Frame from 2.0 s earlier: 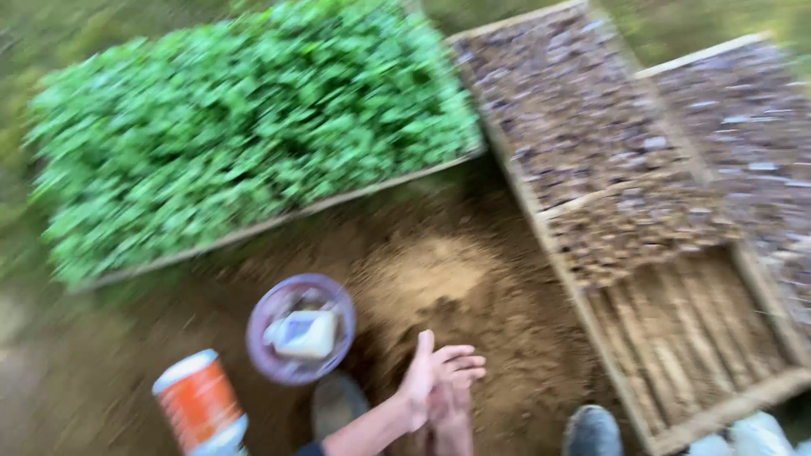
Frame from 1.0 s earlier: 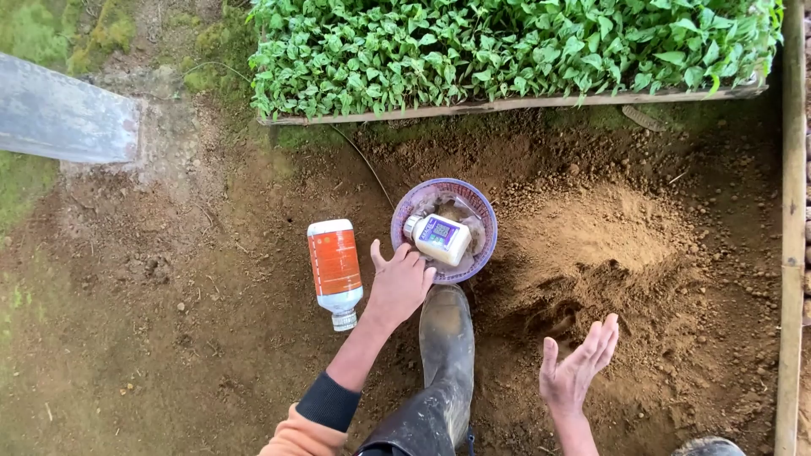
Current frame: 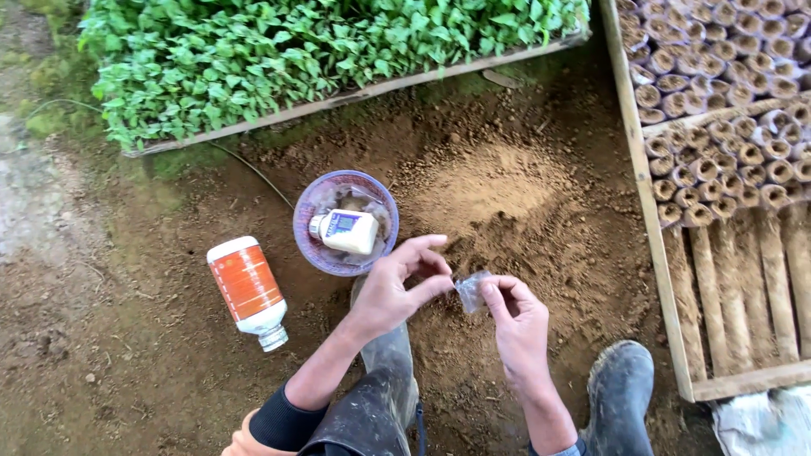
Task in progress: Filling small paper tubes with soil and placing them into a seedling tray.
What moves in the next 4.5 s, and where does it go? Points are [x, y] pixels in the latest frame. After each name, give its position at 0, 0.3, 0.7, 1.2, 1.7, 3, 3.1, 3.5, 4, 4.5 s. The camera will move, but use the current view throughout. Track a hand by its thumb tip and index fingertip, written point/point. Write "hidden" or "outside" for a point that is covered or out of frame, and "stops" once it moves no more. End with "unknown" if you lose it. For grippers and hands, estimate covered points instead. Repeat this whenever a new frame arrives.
small translucent seedling tube: [471, 291] [485, 291] [486, 292] [486, 300] [474, 305] hidden hidden [482, 278] stops
left hand: [449, 290]/[448, 238] [479, 305]/[482, 254] [473, 298]/[475, 244] [471, 303]/[457, 235] [469, 301]/[460, 244] [486, 370]/[498, 319] [497, 387]/[495, 318] [491, 353]/[478, 305] [491, 336]/[487, 298] [485, 328]/[473, 300]
right hand: [484, 290]/[478, 286] [494, 295]/[487, 287] [499, 292]/[502, 280] [496, 298]/[499, 288] [478, 294]/[480, 263] [494, 302]/[549, 268] [471, 304]/[532, 266] [497, 277]/[503, 254] [490, 306]/[496, 262] [480, 283]/[495, 263]

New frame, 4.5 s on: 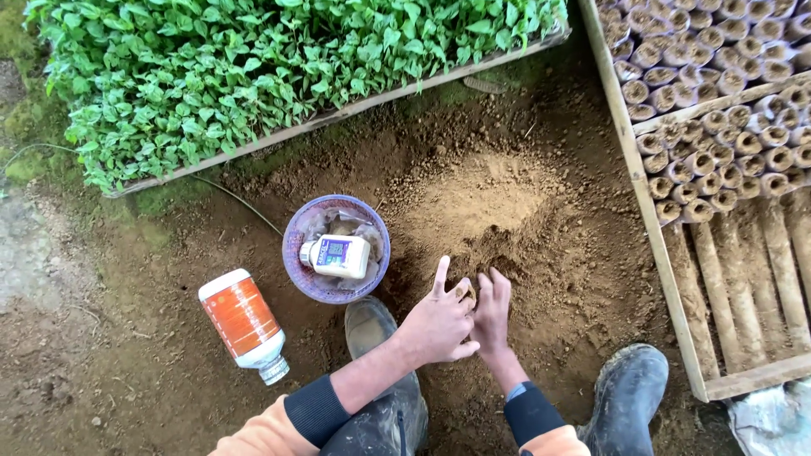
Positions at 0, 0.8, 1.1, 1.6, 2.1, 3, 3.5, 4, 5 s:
small translucent seedling tube: [466, 295] [465, 293] [469, 293] [468, 292] [467, 292] [467, 286] [464, 289] [466, 301] [444, 298]
left hand: [472, 342]/[458, 314] [466, 333]/[453, 313] [472, 335]/[457, 312] [471, 330]/[462, 310] [471, 331]/[455, 315] [468, 328]/[449, 315] [463, 331]/[451, 312] [449, 321]/[457, 313] [440, 267]/[454, 289]
right hand: [466, 292]/[478, 272] [489, 317]/[491, 273] [461, 289]/[476, 265] [485, 325]/[489, 277] [474, 299]/[477, 269] [478, 317]/[495, 272] [488, 305]/[492, 277] [471, 308]/[469, 285] [463, 305]/[476, 264]

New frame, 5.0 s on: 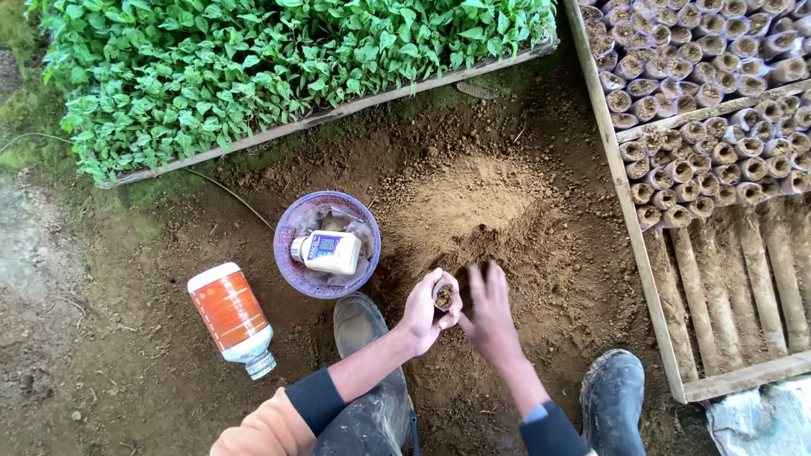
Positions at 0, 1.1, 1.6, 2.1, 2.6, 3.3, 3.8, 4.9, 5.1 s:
small translucent seedling tube: [444, 298] [458, 308] [458, 304] [458, 303] [456, 301] [447, 301] [434, 296] [459, 302] [456, 301]
left hand: [440, 267]/[454, 289] [462, 286]/[475, 306] [466, 285]/[473, 305] [461, 285]/[473, 302] [460, 281]/[470, 297] [457, 279]/[464, 297] [441, 275]/[449, 291] [457, 281]/[474, 293] [455, 283]/[472, 297]
right hand: [461, 306]/[475, 265] [473, 326]/[461, 305] [468, 323]/[467, 311] [466, 320]/[463, 308] [471, 323]/[460, 304] [473, 313]/[455, 292] [469, 303]/[483, 268] [454, 331]/[461, 292] [453, 332]/[456, 294]

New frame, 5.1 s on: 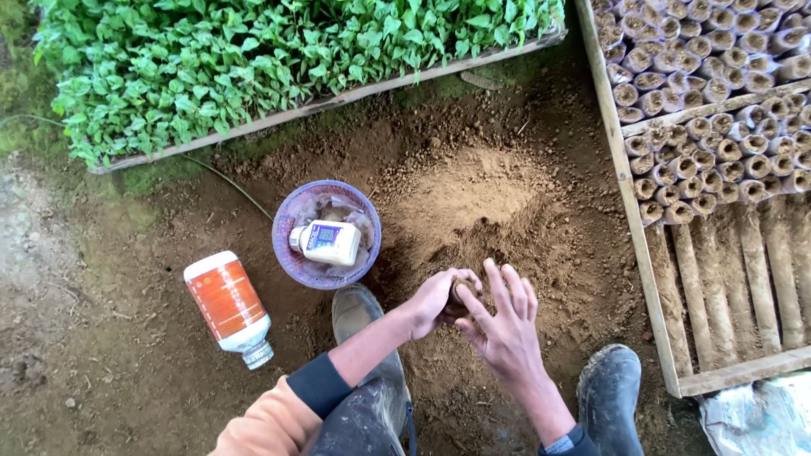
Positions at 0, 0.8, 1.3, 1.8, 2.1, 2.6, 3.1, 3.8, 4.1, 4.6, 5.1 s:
small translucent seedling tube: [460, 293] [460, 305] [458, 297] [461, 293] [459, 289] [459, 290] [454, 292] [446, 283] [460, 292] stops
left hand: [459, 275]/[477, 289] [463, 287]/[474, 305] [464, 279]/[475, 295] [465, 273]/[477, 291] [464, 269]/[475, 285] [462, 270]/[474, 284] [459, 269]/[467, 280] [443, 258]/[456, 272] [454, 266]/[472, 276] [463, 273]/[477, 284] [461, 271]/[475, 283]
right hand: [458, 324]/[461, 286] [473, 320]/[466, 306] [462, 321]/[454, 297] [456, 318]/[457, 284] [463, 318]/[465, 289] [455, 313]/[463, 280] [452, 316]/[460, 281] [482, 291]/[481, 279] [456, 311]/[477, 276] [450, 320]/[457, 282] [458, 321]/[473, 281]

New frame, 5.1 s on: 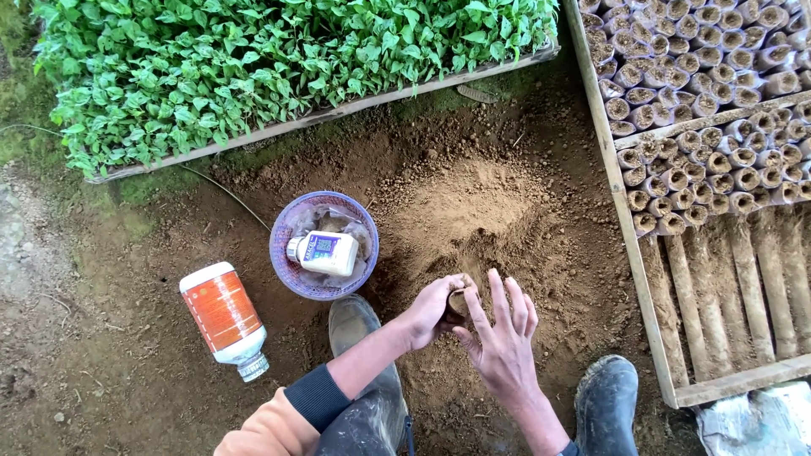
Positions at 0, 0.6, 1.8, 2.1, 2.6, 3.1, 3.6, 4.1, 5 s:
small translucent seedling tube: [459, 303] [461, 301] [437, 288] [437, 289] [463, 301] stops
left hand: [460, 278]/[474, 291] [462, 281]/[472, 294] [436, 263]/[450, 277] [436, 267]/[448, 279] [459, 280]/[476, 290] [468, 281]/[481, 289] stops
right hand: [457, 328]/[472, 288] [448, 330]/[460, 289] [475, 326]/[489, 291] [481, 305]/[474, 293] [456, 319]/[482, 279] [461, 325]/[460, 301] [463, 322]/[465, 295] [462, 319]/[463, 292] [471, 319]/[454, 305]

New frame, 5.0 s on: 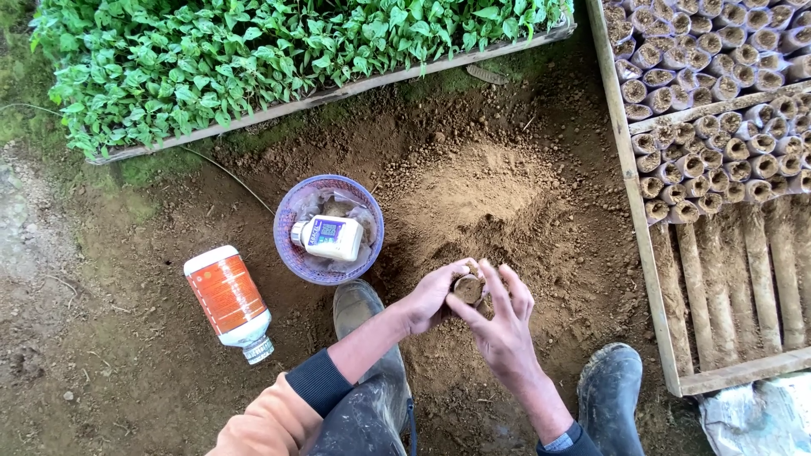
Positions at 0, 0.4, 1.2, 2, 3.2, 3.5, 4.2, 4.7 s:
small translucent seedling tube: [468, 290] [466, 288] [465, 293] [517, 308] [681, 247] [684, 242] hidden hidden
left hand: [468, 269]/[482, 276] [469, 269]/[479, 279] [467, 269]/[476, 283] [459, 279]/[466, 281] [458, 297]/[469, 303] [459, 298]/[472, 308] [480, 261]/[516, 287] [480, 358]/[508, 320]
right hand: [472, 308]/[455, 293] [464, 306]/[466, 279] [466, 305]/[461, 285] [506, 309]/[506, 295] [675, 264]/[683, 242] [674, 255]/[681, 238] [494, 328]/[505, 299] [570, 308]/[518, 279]

